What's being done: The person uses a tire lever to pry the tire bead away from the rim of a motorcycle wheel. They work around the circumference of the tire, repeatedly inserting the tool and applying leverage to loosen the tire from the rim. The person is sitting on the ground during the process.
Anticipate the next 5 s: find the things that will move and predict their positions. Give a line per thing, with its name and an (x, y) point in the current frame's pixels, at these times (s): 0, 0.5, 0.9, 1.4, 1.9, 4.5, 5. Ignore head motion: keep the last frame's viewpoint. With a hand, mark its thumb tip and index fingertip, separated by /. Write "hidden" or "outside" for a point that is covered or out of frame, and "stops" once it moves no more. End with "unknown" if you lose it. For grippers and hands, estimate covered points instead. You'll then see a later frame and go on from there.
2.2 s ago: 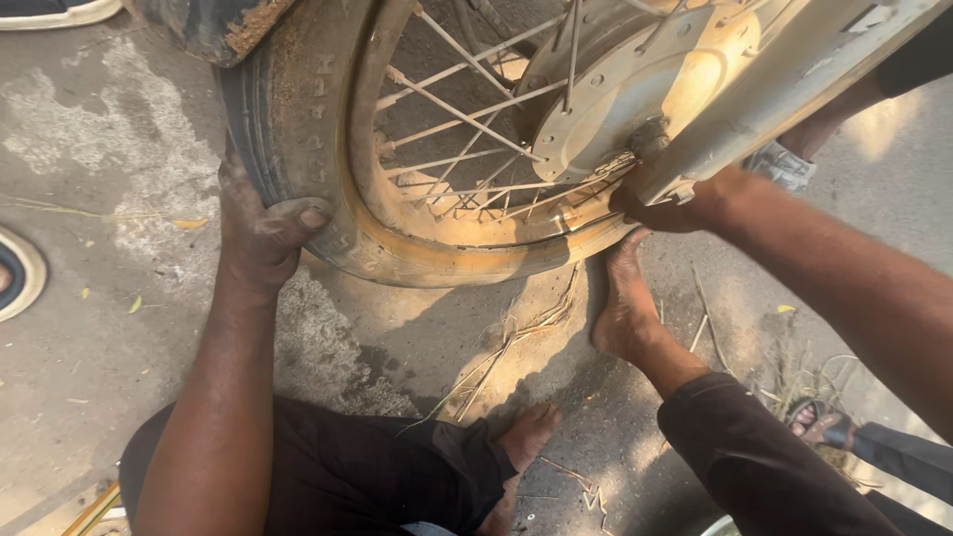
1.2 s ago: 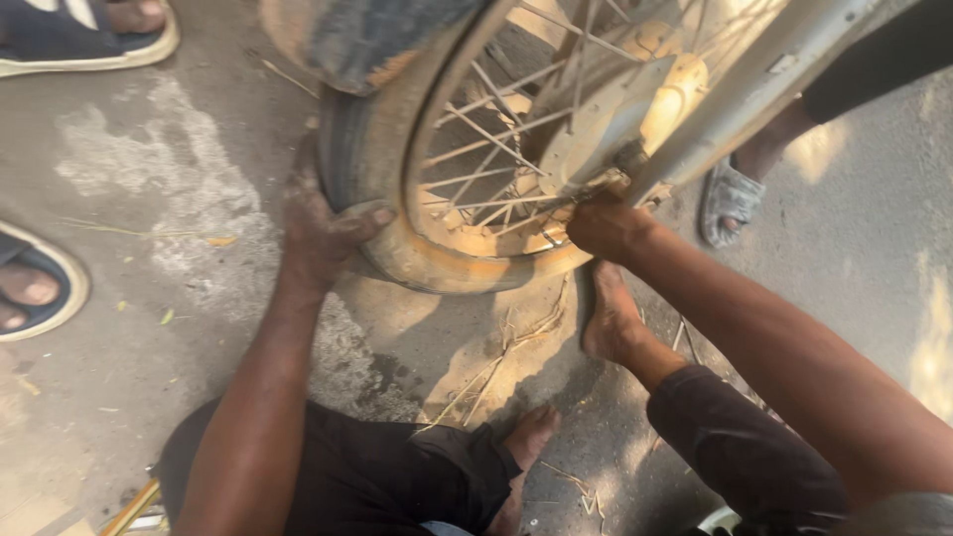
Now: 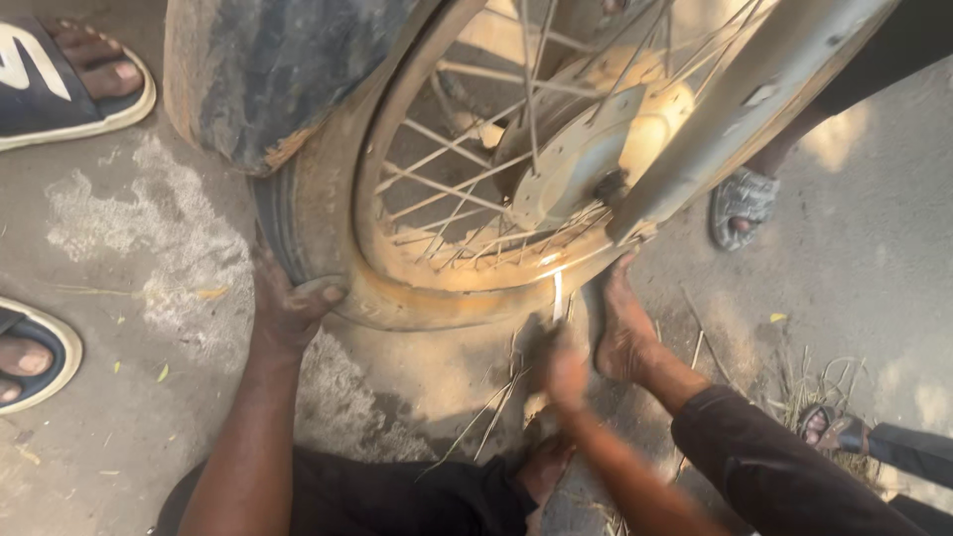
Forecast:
red-handled metal tire lever: (557, 305) (529, 292) (389, 234) (391, 249) (410, 271) (431, 416) (407, 261)
spoked motorcycle front wheel with tire: (581, 156) (540, 110) (510, 108) (496, 85) (502, 127) (506, 125) (500, 116)
left hand: (349, 282)/(302, 209) (301, 251)/(207, 162) (265, 245)/(211, 123) (277, 265)/(223, 128) (297, 262)/(234, 127) (258, 282)/(219, 215) (240, 272)/(196, 194)
right hand: (558, 330)/(569, 313) (538, 325)/(543, 303) (436, 248)/(421, 231) (418, 246)/(425, 245) (434, 305)/(426, 307) (440, 403)/(431, 399) (415, 299)/(405, 290)

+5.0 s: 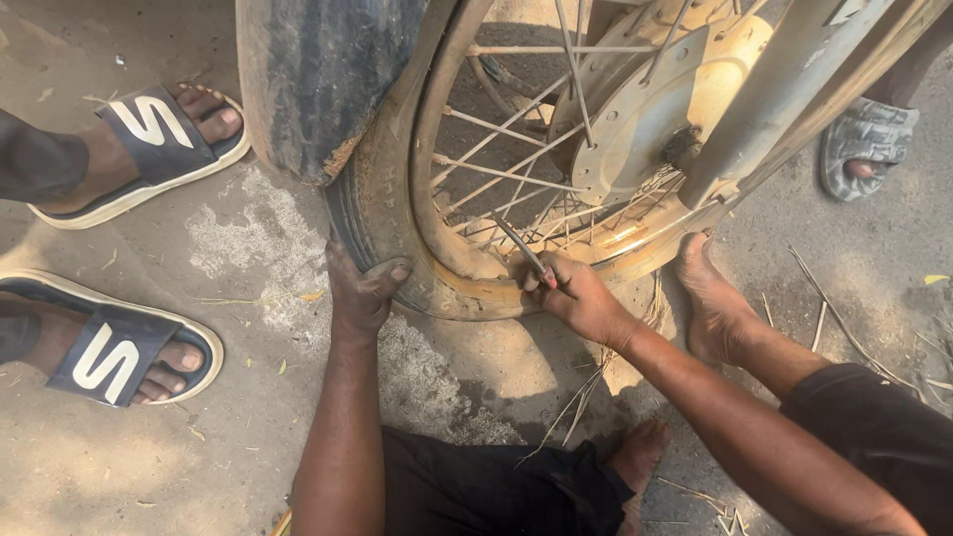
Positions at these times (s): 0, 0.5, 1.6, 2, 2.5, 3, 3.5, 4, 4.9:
red-handled metal tire lever: (532, 258) (501, 266) (512, 294) (550, 264) (533, 264) (528, 280) (531, 276) (533, 291) (521, 343)
spoked motorcycle front wheel with tire: (640, 116) (626, 123) (643, 105) (642, 142) (650, 146) (642, 147) (640, 149) (643, 151) (581, 187)
left hand: (405, 261)/(365, 197) (405, 247)/(364, 203) (414, 245)/(362, 187) (422, 264)/(379, 179) (424, 267)/(379, 169) (427, 272)/(389, 175) (418, 267)/(383, 172) (427, 279)/(397, 179) (415, 251)/(405, 179)
right hand: (538, 294)/(529, 285) (525, 292)/(527, 291) (549, 291)/(541, 285) (583, 276)/(575, 263) (551, 269)/(553, 265) (586, 296)/(547, 274) (579, 273)/(544, 269) (552, 298)/(542, 290) (515, 364)/(529, 352)

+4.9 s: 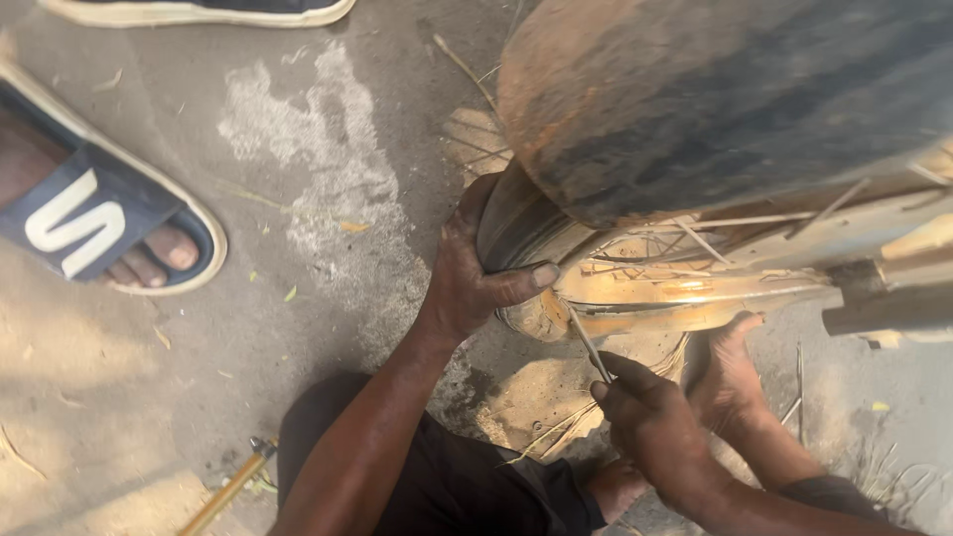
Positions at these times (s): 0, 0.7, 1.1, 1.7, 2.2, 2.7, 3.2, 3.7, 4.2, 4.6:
red-handled metal tire lever: (596, 359) (566, 370) (537, 329) (528, 386) (719, 272) (729, 221) outside outside (694, 317) (647, 304)
spoked motorcycle front wheel with tire: (789, 238) (812, 219) (872, 192) (858, 181) (891, 161) (915, 199) (715, 217) (693, 128) (856, 205) (837, 210)
left hand: (553, 273)/(530, 177) (530, 261)/(510, 179) (533, 272)/(502, 174) (548, 263)/(512, 159) (563, 230)/(516, 140) (558, 184)/(515, 100) (457, 261)/(419, 196) (462, 238)/(436, 209) (538, 264)/(480, 169) (538, 288)/(493, 178)
right hand: (595, 384)/(599, 368) (558, 393)/(564, 358) (645, 346)/(637, 321) (677, 347)/(646, 322) (761, 384)/(752, 289) (788, 316)/(791, 235) outside outside (753, 349)/(718, 314) (696, 324)/(658, 298)

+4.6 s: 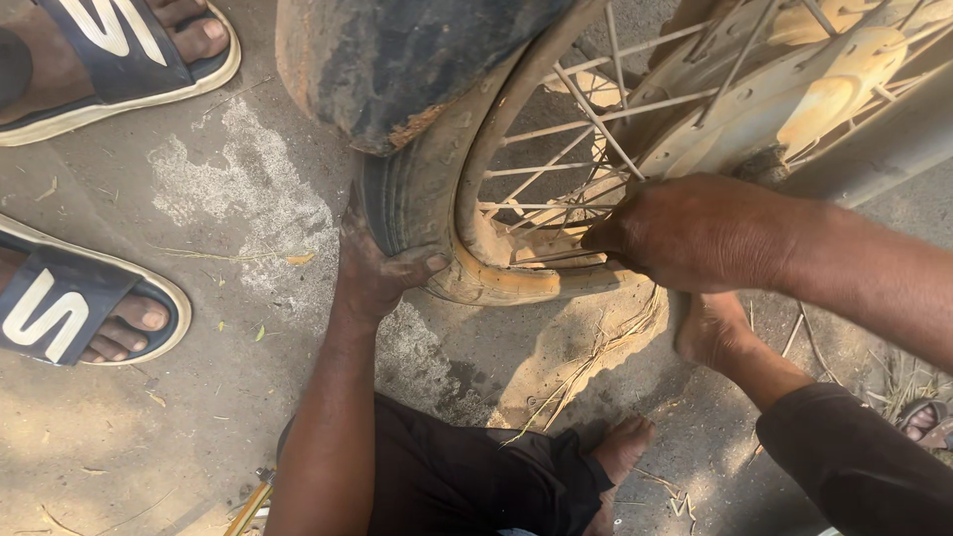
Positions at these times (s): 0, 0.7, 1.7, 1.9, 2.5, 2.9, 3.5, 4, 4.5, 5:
red-handled metal tire lever: (566, 255) (543, 244) (533, 322) (520, 325) (534, 330) (391, 386) (634, 287) (610, 266) (621, 296) (626, 326)
spoked motorcycle front wheel with tire: (715, 127) (733, 110) (636, 145) (656, 134) (734, 123) (751, 120) (741, 157) (731, 136) (718, 170) (685, 154)
left hand: (453, 258)/(399, 163) (453, 254)/(402, 147) (427, 228)/(409, 143) (426, 226)/(407, 148) (453, 246)/(420, 147) (478, 247)/(433, 148) (489, 255)/(454, 153) (498, 236)/(466, 152) (518, 244)/(491, 166) (488, 242)/(461, 164)
right hand: (608, 263)/(580, 247) (581, 257)/(574, 247) (535, 353)/(546, 330) (523, 360)/(531, 326) (517, 342)/(523, 322) (709, 273)/(645, 267) (672, 307)/(667, 290) (659, 292)/(658, 279) (666, 326)/(669, 322) (645, 360)/(636, 337)

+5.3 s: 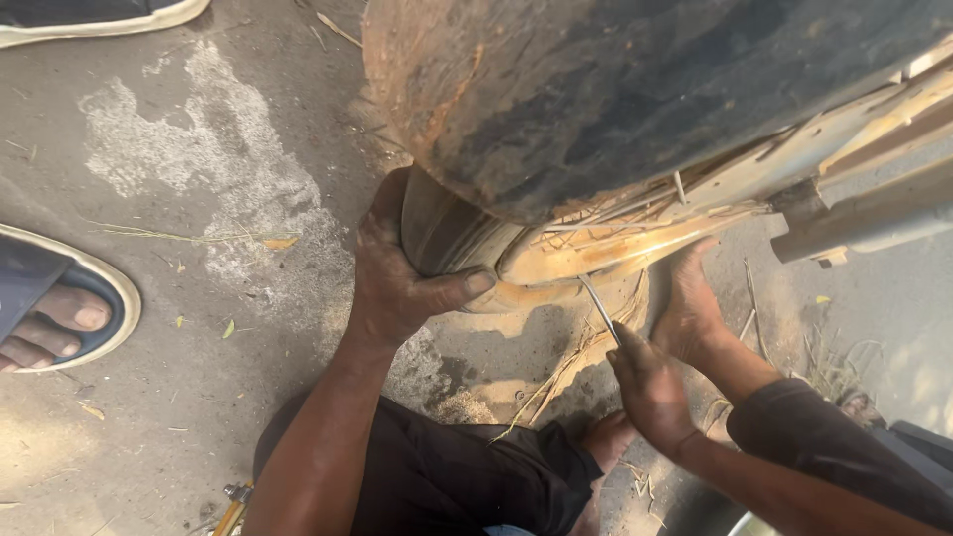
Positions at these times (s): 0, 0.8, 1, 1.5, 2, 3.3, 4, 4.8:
red-handled metal tire lever: (608, 322) (634, 279) (602, 263) (590, 269) (596, 310) (505, 396) stops
spoked motorcycle front wheel with tire: (737, 179) (756, 144) (721, 142) (684, 141) (691, 157) (706, 103) (569, 69) (507, 92)
left hand: (488, 272)/(446, 166) (476, 272)/(426, 137) (465, 259)/(435, 140) (466, 256)/(442, 148) (470, 268)/(454, 163) (391, 279)/(334, 156) (495, 281)/(477, 247) (469, 310)/(463, 276)
right hand: (613, 358)/(620, 326) (682, 305)/(658, 275) (646, 274)/(638, 264) (609, 287)/(618, 275) (608, 333)/(613, 304) (533, 301)/(555, 237) (529, 296)/(524, 231) (513, 315)/(515, 270)

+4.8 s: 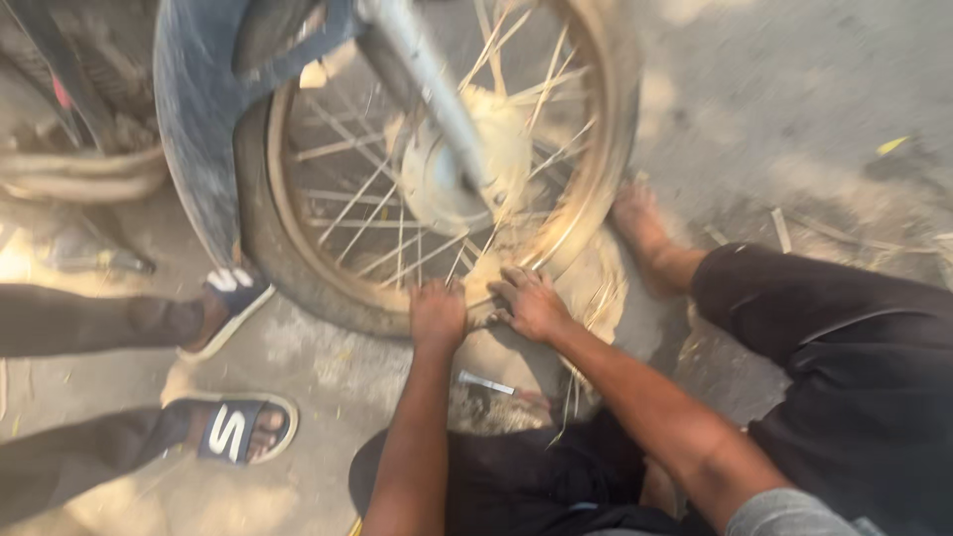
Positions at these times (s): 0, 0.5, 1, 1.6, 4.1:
spoked motorcycle front wheel with tire: (454, 164) (446, 162) (465, 162) (442, 181) (470, 197)
left hand: (459, 299)/(454, 276) (472, 310)/(446, 273) (455, 316)/(443, 273) (537, 289)/(522, 292) (535, 307)/(522, 290)
right hand: (503, 308)/(499, 276) (633, 14)/(604, 48) (713, 27)/(657, 42) (731, 151)/(703, 161) outside

